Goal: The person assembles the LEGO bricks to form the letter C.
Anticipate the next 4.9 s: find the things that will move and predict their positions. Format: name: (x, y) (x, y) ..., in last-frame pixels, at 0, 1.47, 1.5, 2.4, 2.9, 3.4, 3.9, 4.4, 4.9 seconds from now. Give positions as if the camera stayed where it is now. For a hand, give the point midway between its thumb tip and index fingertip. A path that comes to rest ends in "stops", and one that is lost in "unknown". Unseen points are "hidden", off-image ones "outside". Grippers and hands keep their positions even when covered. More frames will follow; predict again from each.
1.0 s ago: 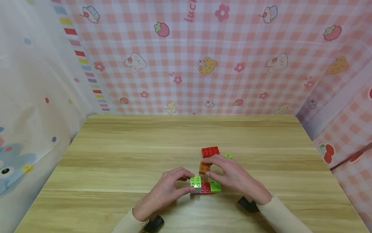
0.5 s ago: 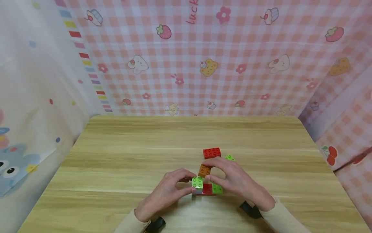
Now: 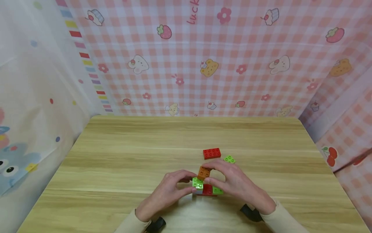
orange square brick: (204, 173) (198, 181) stops
right hand: (201, 171) (197, 181) (196, 181) (196, 181) (199, 178) (215, 167) (220, 157) (214, 151) (208, 149)

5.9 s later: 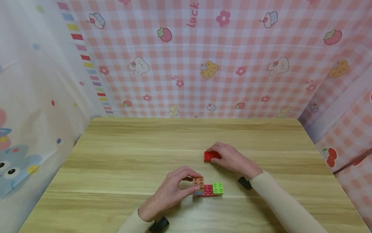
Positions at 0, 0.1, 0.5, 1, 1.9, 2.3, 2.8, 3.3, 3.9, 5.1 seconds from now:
long red brick: (213, 156) (213, 156) (214, 155) (216, 160) (215, 168) (213, 173) (211, 178) stops
right hand: (207, 154) (207, 154) (208, 154) (209, 157) (207, 166) (205, 169) (204, 174) (203, 177) (203, 178) (228, 159)

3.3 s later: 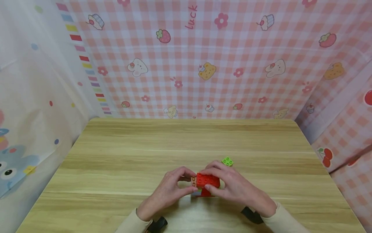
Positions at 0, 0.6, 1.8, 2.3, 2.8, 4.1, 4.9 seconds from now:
lime green square brick: (227, 162) (227, 162) (227, 162) (227, 162) (226, 166) (223, 179) (222, 182)
left hand: (196, 180) (196, 180) (203, 175) stops
right hand: (201, 178) (201, 179) (226, 160) (223, 160) (222, 164) (216, 178) (214, 181)

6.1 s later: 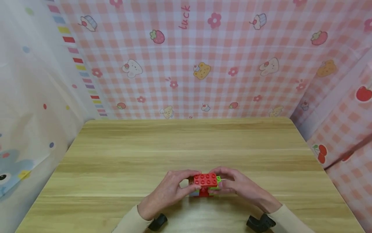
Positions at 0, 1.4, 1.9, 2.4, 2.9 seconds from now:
orange square brick: (192, 181) (192, 183) (192, 182) (192, 174) (191, 168)
long red brick: (206, 180) (206, 181) (206, 178) (203, 168) (201, 161)
lime green square brick: (219, 181) (220, 183) (219, 181) (213, 175) (210, 167)
left hand: (199, 177) (194, 179) (193, 175) (191, 170) (190, 163)
right hand: (209, 176) (213, 179) (214, 177) (212, 170) (209, 165)

